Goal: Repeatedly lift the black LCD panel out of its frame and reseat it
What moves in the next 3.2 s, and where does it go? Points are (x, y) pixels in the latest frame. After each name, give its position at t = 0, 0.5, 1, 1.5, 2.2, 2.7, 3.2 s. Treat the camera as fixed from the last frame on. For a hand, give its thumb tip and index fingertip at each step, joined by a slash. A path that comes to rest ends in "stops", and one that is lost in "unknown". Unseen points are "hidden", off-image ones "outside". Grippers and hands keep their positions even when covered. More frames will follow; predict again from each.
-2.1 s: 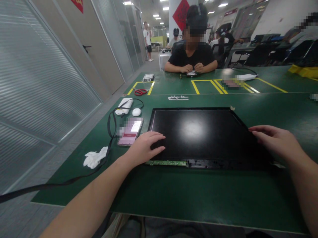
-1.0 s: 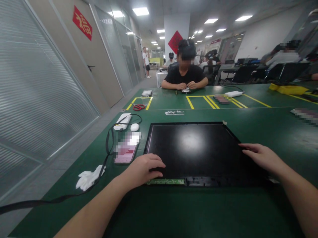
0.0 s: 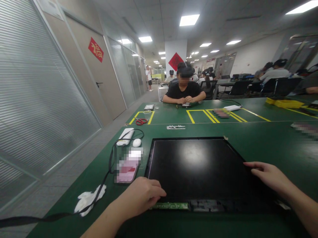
left hand: (157, 197)/(167, 200) (158, 196)/(167, 201) (162, 189)/(169, 189) (152, 170)/(156, 163) stops

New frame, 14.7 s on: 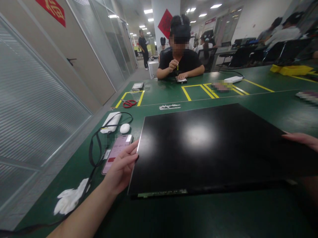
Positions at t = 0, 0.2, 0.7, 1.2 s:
black LCD panel: (205, 144) (192, 145) (189, 147) (192, 146)

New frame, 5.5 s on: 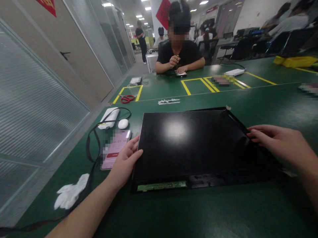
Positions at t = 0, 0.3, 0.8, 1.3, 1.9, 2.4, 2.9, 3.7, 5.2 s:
black LCD panel: (191, 142) (190, 142) (190, 142) (191, 141) (191, 141) (192, 141) (192, 142) (192, 143) (197, 143)
left hand: (146, 149)/(143, 136) (145, 148)/(142, 136) (145, 150)/(142, 136) (146, 150)/(144, 135) (144, 150)/(144, 136) (146, 152)/(144, 140) (146, 153)/(147, 141) (152, 159)/(152, 143) (142, 181)/(155, 168)
right hand: (252, 132)/(249, 133) (253, 131)/(250, 132) (249, 136)/(244, 133) (251, 138)/(244, 134) (252, 138)/(244, 133) (254, 139)/(245, 133) (256, 140)/(245, 132) (252, 138)/(244, 132) (249, 137)/(240, 133)

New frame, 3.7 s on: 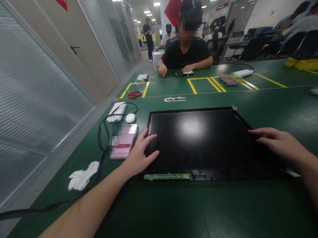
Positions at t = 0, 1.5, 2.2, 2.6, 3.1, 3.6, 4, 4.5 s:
left hand: (158, 152)/(158, 137) (148, 171)/(160, 160) (149, 172)/(163, 161) (149, 154)/(145, 139) (152, 153)/(150, 137) (154, 151)/(152, 139) stops

